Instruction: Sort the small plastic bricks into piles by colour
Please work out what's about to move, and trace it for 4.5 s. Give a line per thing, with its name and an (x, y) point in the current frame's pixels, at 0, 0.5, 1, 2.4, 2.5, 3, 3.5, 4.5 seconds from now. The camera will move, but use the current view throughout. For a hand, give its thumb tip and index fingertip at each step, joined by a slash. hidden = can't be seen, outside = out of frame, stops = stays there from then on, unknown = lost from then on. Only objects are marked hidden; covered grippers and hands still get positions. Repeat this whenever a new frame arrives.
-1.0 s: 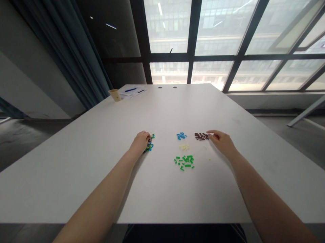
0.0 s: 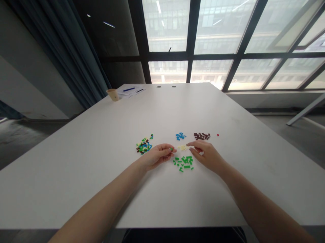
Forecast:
small green brick: (173, 152) (177, 158) (186, 154) hidden hidden hidden hidden hidden
small green brick: (152, 135) (152, 135) (152, 135) (152, 138) (152, 138) (158, 140) (172, 149) (175, 156)
left hand: (173, 151)/(173, 149) (178, 160)/(179, 160) (175, 151)/(175, 149) (149, 139)/(155, 140) (149, 139)/(154, 140) (160, 140)/(160, 137) (172, 151)/(172, 145) (177, 154)/(179, 150)
right hand: (192, 149)/(187, 147) (180, 161)/(177, 159) (187, 154)/(184, 153) (194, 147)/(190, 147) (194, 147)/(190, 147) (194, 147)/(190, 148) (193, 148)/(189, 148) (181, 160)/(178, 156)

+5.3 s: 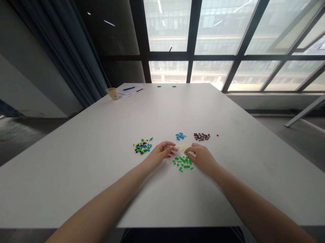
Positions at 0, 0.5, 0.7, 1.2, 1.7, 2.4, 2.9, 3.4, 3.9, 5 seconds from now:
small blue brick: (150, 140) (150, 140) (150, 140) (151, 139) (158, 143) (174, 152) (173, 156) (183, 136) hidden hidden
small green brick: (152, 138) (152, 138) (152, 138) (152, 138) (152, 138) (152, 138) (152, 138) (152, 138) (152, 138) (174, 153)
left hand: (173, 146)/(175, 146) (149, 131)/(151, 131) (144, 132)/(146, 130) (151, 140)/(153, 139) (161, 139)/(161, 136) (173, 152)/(175, 148) (176, 156)/(178, 153) (148, 139)/(151, 137) (149, 140)/(152, 139) (173, 154)/(175, 153)
right hand: (188, 153)/(185, 154) (195, 149)/(189, 148) (198, 146)/(192, 145) (196, 147)/(191, 147) (195, 148)/(190, 148) (193, 148)/(189, 149) (177, 155)/(175, 155) (186, 134)/(186, 135) (191, 133)/(190, 136) (193, 144)/(190, 144)

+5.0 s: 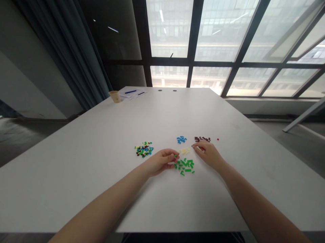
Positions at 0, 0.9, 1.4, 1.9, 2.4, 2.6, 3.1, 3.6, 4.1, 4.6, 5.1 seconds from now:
small green brick: (177, 156) (178, 163) (189, 157) hidden hidden hidden hidden hidden hidden hidden hidden
small green brick: hidden hidden hidden hidden hidden hidden (158, 142) (176, 157) (178, 159) (181, 157) (192, 159)
left hand: (176, 157)/(177, 156) (179, 163)/(181, 165) (171, 148)/(171, 148) (147, 132)/(148, 132) (149, 143)/(150, 144) (149, 143)/(151, 143) (158, 143)/(159, 143) (175, 156)/(176, 157) (176, 159)/(178, 160) (181, 160)/(180, 159) (177, 156)/(177, 154)
right hand: (195, 147)/(192, 148) (181, 163)/(178, 163) (191, 156)/(188, 157) (195, 150)/(192, 151) (195, 150)/(192, 152) (195, 150)/(192, 152) (194, 151)/(191, 152) (192, 152)/(189, 152) (181, 161)/(180, 159) (183, 157)/(181, 158) (194, 157)/(192, 159)

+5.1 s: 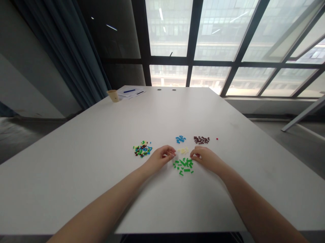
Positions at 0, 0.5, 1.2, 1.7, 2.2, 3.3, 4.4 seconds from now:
small blue brick: (151, 142) hidden hidden hidden hidden (173, 150) (185, 142)
left hand: (176, 156)/(176, 153) (167, 147)/(167, 145) (160, 141)/(160, 140) (161, 140)/(161, 141) (148, 138)/(150, 137) (170, 153)/(170, 142) (171, 150)/(169, 143)
right hand: (193, 157)/(191, 159) (195, 158)/(191, 158) (196, 160)/(194, 160) (197, 161)/(195, 161) (197, 162)/(195, 163) (192, 156)/(191, 159) (186, 145)/(184, 144)

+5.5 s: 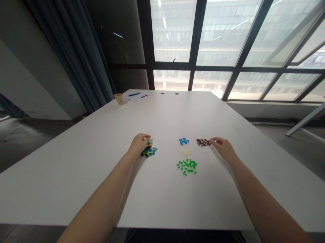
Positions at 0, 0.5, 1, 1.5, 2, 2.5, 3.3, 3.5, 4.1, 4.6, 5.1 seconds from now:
small cream brick: hidden hidden hidden (163, 142) (182, 158) (186, 162) (194, 152) (191, 150) hidden hidden hidden
left hand: (149, 138)/(151, 138) (153, 143)/(153, 143) (154, 143)/(155, 143) (163, 143)/(164, 144) (182, 156)/(183, 156) (186, 161)/(188, 161) (175, 147)/(174, 145) (175, 146)/(174, 145) (155, 135)/(155, 134) (155, 140)/(156, 140) (154, 140)/(155, 139)
right hand: (210, 141)/(210, 143) (207, 142)/(206, 143) (207, 143)/(206, 145) (207, 144)/(205, 145) (202, 145)/(200, 146) (191, 163)/(187, 162) (195, 151)/(194, 152) (194, 150)/(193, 150) (199, 150)/(195, 150) (197, 153)/(192, 153) (202, 152)/(195, 151)

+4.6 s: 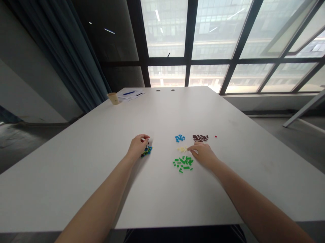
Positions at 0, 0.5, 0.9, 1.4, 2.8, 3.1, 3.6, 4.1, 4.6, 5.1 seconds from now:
small brown brick: (149, 142) (149, 142) (149, 142) (149, 142) (177, 154) (187, 145) (204, 141) hidden hidden hidden
left hand: (149, 139)/(150, 139) (147, 139)/(149, 138) (146, 142)/(149, 140) (148, 142)/(150, 142) (176, 154)/(172, 146) (174, 152)/(170, 141) (171, 150)/(168, 138) (141, 131)/(141, 128) (146, 143)/(148, 143) (149, 141)/(150, 140)
right hand: (192, 150)/(187, 150) (197, 148)/(190, 148) (196, 149)/(190, 150) (198, 144)/(193, 143) (179, 159)/(176, 156) (190, 146)/(188, 146) (205, 142)/(203, 141) (205, 138)/(206, 141) (202, 140)/(203, 144) (201, 141)/(202, 145)

